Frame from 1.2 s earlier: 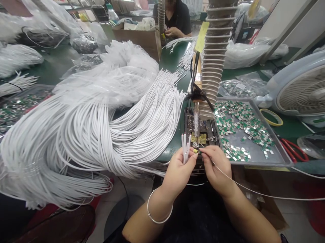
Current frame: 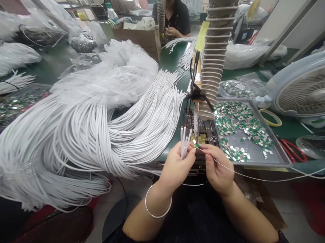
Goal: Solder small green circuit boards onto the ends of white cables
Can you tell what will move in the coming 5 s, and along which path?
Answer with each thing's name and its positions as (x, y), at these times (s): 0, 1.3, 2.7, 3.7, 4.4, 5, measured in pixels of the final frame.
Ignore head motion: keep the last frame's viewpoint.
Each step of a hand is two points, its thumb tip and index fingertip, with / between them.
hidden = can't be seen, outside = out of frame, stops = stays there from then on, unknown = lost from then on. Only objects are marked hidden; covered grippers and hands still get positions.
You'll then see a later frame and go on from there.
bunch of white cables: (184, 144) (186, 149) (191, 162) (183, 156) (186, 154) (188, 156)
thin silver solder wire: (249, 178) (249, 178) (255, 187) (266, 159) (256, 181) (251, 180)
small green circuit board: hidden hidden hidden hidden (209, 155) (202, 155)
left hand: (195, 149)/(193, 152) (196, 154)/(197, 155) (203, 163)/(205, 169) (196, 154)/(196, 160) (200, 154)/(197, 161) (201, 157)/(196, 161)
right hand: (207, 157)/(201, 153) (206, 157)/(200, 153) (207, 163)/(204, 164) (229, 142)/(225, 142) (214, 155)/(210, 151) (207, 156)/(204, 157)

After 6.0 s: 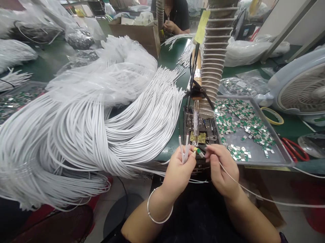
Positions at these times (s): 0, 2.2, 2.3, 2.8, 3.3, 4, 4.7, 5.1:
bunch of white cables: (184, 151) (177, 158) (176, 158) (180, 158) (187, 160) (191, 163) stops
thin silver solder wire: (251, 192) (281, 182) stops
small green circuit board: (200, 153) hidden hidden (205, 176) (202, 164) (202, 162) (204, 157) (203, 156)
left hand: (196, 153)/(194, 154) (188, 159)/(186, 162) (188, 159)/(185, 161) (194, 157)/(190, 163) (200, 162)/(197, 164) (203, 163)/(200, 166) (203, 159)/(199, 163) (202, 160)/(200, 163)
right hand: (212, 157)/(206, 149) (176, 175)/(175, 171) (180, 175)/(177, 174) (210, 180)/(206, 184) (205, 163)/(202, 167) (202, 160)/(203, 165) (209, 157)/(205, 157) (206, 157)/(203, 157)

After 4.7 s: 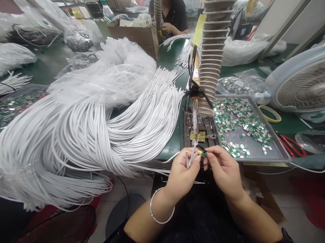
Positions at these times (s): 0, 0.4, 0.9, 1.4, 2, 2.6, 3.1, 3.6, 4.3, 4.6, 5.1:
bunch of white cables: (190, 159) (190, 159) (189, 158) (186, 154) (180, 150) (180, 150) (182, 148) (184, 145) stops
thin silver solder wire: (278, 173) (278, 173) (278, 173) (278, 173) (276, 174) (262, 193) (251, 196) (243, 178) (241, 177) (241, 178) (241, 180)
small green circuit board: (204, 155) (203, 154) (202, 154) (201, 154) (194, 149) (194, 149) (196, 147) (197, 145) stops
left hand: (203, 156)/(199, 160) (202, 157)/(200, 160) (199, 155)/(198, 159) (196, 155)/(195, 156) (193, 151)/(189, 154) (193, 150)/(189, 152) (195, 148)/(191, 151) (195, 146)/(194, 146) stops
right hand: (208, 154)/(205, 154) (205, 154)/(203, 155) (205, 157)/(202, 157) (215, 166)/(211, 157) (265, 178)/(260, 175) (250, 189)/(238, 189) (211, 163)/(206, 154) (204, 157)/(199, 150) stops

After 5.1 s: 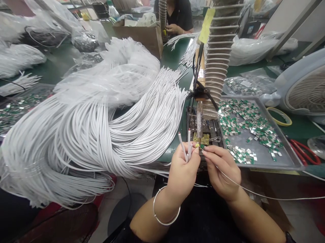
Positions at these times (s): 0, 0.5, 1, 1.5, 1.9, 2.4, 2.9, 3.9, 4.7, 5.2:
bunch of white cables: (187, 148) (188, 148) (187, 147) (188, 151) (189, 153) (187, 149) (187, 144) (187, 144) (191, 165) (183, 162)
thin silver solder wire: (250, 192) (251, 191) (252, 191) (253, 193) (254, 193) (254, 184) (255, 177) (255, 177) (268, 194) (310, 184)
small green circuit board: (202, 147) (202, 146) (202, 145) (202, 150) (203, 154) (201, 149) (200, 145) (199, 143) (206, 164) hidden
left hand: (197, 148)/(197, 148) (197, 148)/(197, 148) (198, 148)/(197, 149) (199, 153)/(198, 155) (201, 156)/(199, 160) (200, 154)/(197, 157) (198, 149)/(197, 152) (197, 149)/(196, 151) (200, 164)/(203, 171) (193, 163)/(194, 171)
right hand: (208, 159)/(202, 153) (207, 158)/(202, 151) (207, 157)/(201, 151) (214, 160)/(207, 152) (210, 157)/(205, 155) (214, 160)/(208, 154) (211, 157)/(205, 154) (209, 155)/(202, 151) (216, 170)/(210, 166) (247, 146)/(240, 142)

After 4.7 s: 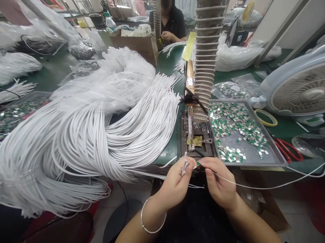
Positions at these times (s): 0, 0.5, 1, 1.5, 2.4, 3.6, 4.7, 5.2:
bunch of white cables: (184, 166) (177, 163) (177, 146) (177, 147) (181, 153) (180, 157) (178, 149) (179, 149)
thin silver solder wire: (249, 187) (286, 177) (273, 160) (274, 166) (251, 194) (248, 189) (242, 182) (241, 181)
small green circuit board: hidden hidden hidden hidden (198, 155) (195, 156) (194, 148) (194, 147)
left hand: (193, 165)/(196, 171) (186, 164)/(188, 172) (184, 152)/(183, 151) (186, 152)/(182, 151) (194, 156)/(190, 160) (194, 160)/(189, 163) (192, 151)/(188, 156) (191, 150)/(189, 155)
right hand: (207, 170)/(201, 166) (236, 146)/(229, 143) (227, 136)/(223, 136) (227, 138)/(223, 137) (203, 159)/(200, 157) (199, 159)/(197, 157) (201, 159)/(195, 153) (200, 158)/(194, 151)

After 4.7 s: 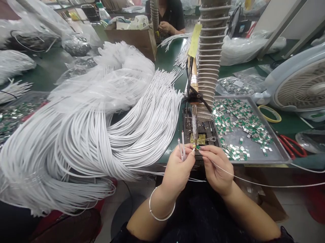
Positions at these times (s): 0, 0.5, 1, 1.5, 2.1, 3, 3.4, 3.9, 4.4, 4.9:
bunch of white cables: (182, 148) (183, 148) (183, 148) (184, 154) (186, 155) (184, 148) (184, 149) (183, 154) (179, 164) (176, 158)
thin silver solder wire: (249, 182) (247, 180) (245, 179) (248, 184) (249, 187) (249, 174) (248, 175) (250, 177) (264, 190) (272, 160)
small green circuit board: (198, 147) (198, 147) (198, 147) (198, 154) (199, 152) (196, 144) (196, 145) (195, 148) hidden hidden
left hand: (196, 150)/(192, 155) (195, 150)/(193, 154) (194, 150)/(193, 154) (196, 156)/(193, 159) (197, 158)/(195, 160) (194, 149)/(192, 152) (194, 150)/(193, 152) (192, 153)/(192, 156) (186, 159)/(192, 160) (189, 156)/(189, 159)
right hand: (206, 158)/(199, 153) (205, 157)/(198, 151) (205, 157)/(198, 151) (205, 158)/(199, 152) (208, 160)/(202, 152) (204, 156)/(199, 152) (205, 156)/(199, 152) (205, 160)/(199, 156) (221, 163)/(215, 158) (224, 140)/(219, 137)

